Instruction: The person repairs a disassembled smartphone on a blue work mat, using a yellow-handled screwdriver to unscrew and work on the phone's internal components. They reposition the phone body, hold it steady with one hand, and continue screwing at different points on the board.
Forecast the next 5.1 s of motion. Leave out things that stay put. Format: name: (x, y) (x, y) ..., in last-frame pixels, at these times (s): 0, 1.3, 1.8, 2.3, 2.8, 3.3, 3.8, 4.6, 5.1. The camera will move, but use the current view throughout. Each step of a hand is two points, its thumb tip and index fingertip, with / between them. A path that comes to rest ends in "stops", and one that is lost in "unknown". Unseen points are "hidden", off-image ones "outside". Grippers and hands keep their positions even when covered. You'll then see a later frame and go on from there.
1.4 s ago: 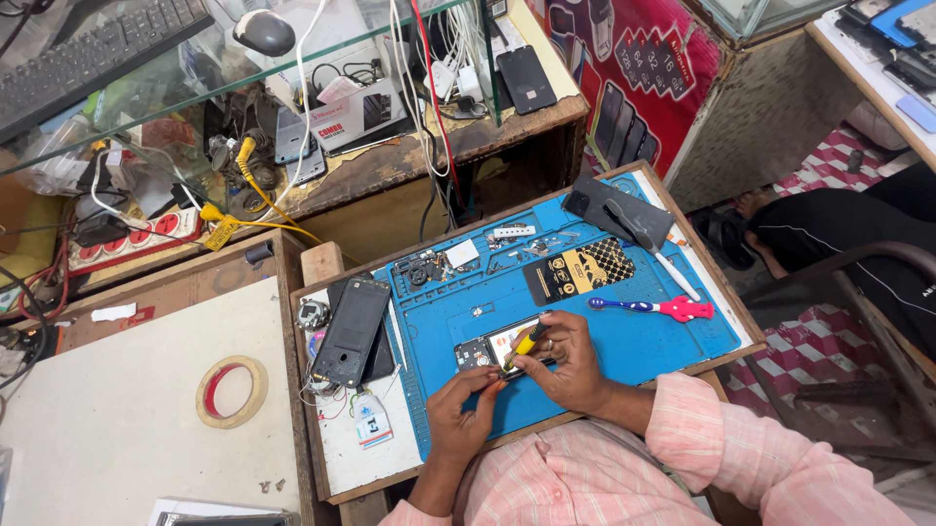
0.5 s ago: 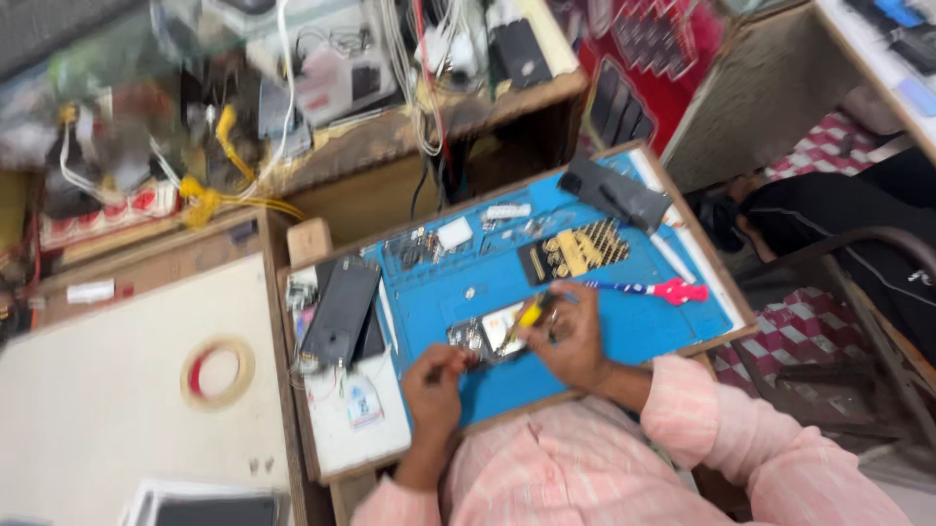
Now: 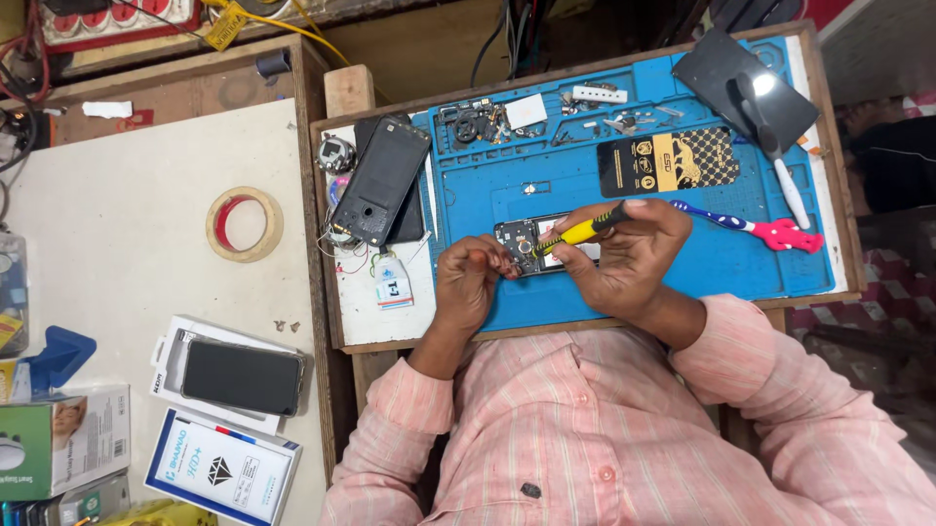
yellow-handled screwdriver: (579, 231) (653, 222) (650, 224) (655, 222) (659, 217) (668, 213) (664, 212) stops
black phone back housing: (382, 181) (389, 174) (228, 186) (422, 174) (428, 178) stops
left hand: (479, 253)/(497, 259) (406, 222)/(352, 182) (277, 224)/(209, 217) (448, 215)/(396, 198) (351, 180)/(313, 166) (323, 158)/(321, 104) (359, 175)/(327, 130) (366, 242)/(349, 211) (365, 249)/(362, 230)
right hand: (559, 250)/(624, 206) (633, 234)/(701, 201) (630, 231)/(691, 206) (637, 231)/(695, 200) (645, 226)/(704, 192) (650, 222)/(716, 186) (650, 220)/(707, 188) (639, 226)/(695, 197) (644, 226)/(704, 194)

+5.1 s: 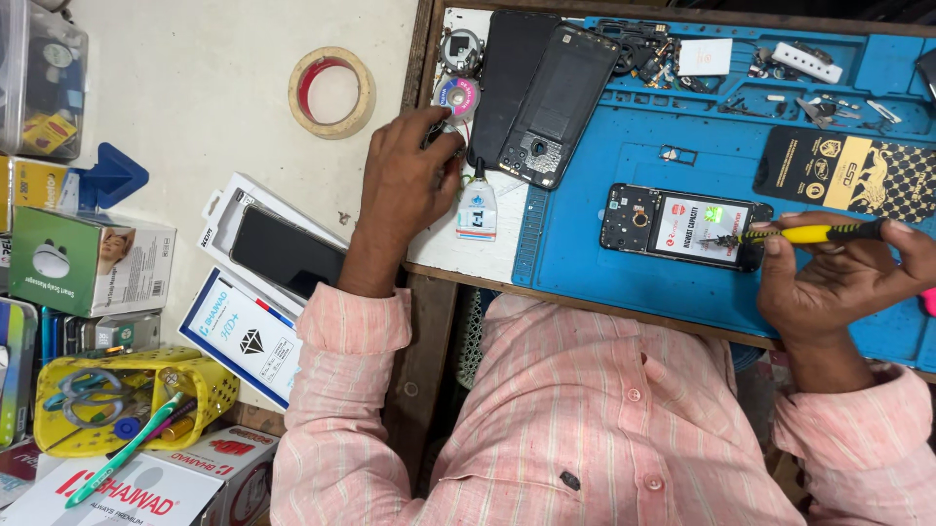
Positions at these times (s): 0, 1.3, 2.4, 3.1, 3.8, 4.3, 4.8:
yellow-handled screwdriver: (806, 234) (787, 236) (718, 228) (738, 211) (809, 217) (855, 219) (831, 225)
left hand: (451, 166)/(456, 143) (451, 161)/(450, 140) (435, 151)/(433, 145) (490, 147)/(493, 126) (671, 177)/(659, 203) (705, 218)/(714, 213) (706, 225)/(709, 215)
right hand: (776, 238)/(882, 228) (761, 239)/(859, 224) (688, 233)/(762, 207) (706, 221)/(787, 198) (780, 218)/(892, 212) (815, 221)/outside (791, 229)/(924, 224)

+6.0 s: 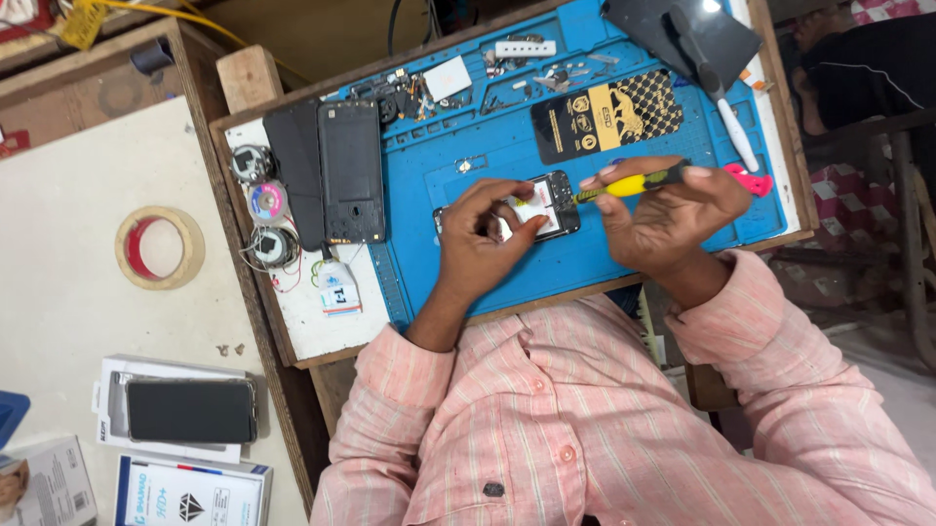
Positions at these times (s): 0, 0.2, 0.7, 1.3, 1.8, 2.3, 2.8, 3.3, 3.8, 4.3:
yellow-handled screwdriver: (626, 186) (642, 161) (637, 149) (634, 168) (628, 177) (632, 177) (690, 133) (674, 137) (586, 192) (538, 218)
left hand: (539, 220)/(528, 190) (535, 223)/(523, 192) (553, 219)/(544, 206) (545, 214)/(540, 203) (543, 214)/(542, 206) (543, 224)/(523, 177) (477, 271)/(433, 201) (475, 271)/(441, 214) (495, 258)/(459, 188) (488, 265)/(460, 184)
right hand: (597, 197)/(678, 173) (617, 171)/(706, 132) (614, 162)/(694, 118) (610, 177)/(692, 134) (602, 188)/(681, 153) (605, 188)/(689, 155) (663, 138)/(763, 108) (650, 143)/(738, 112) (569, 206)/(627, 174) (528, 230)/(562, 199)

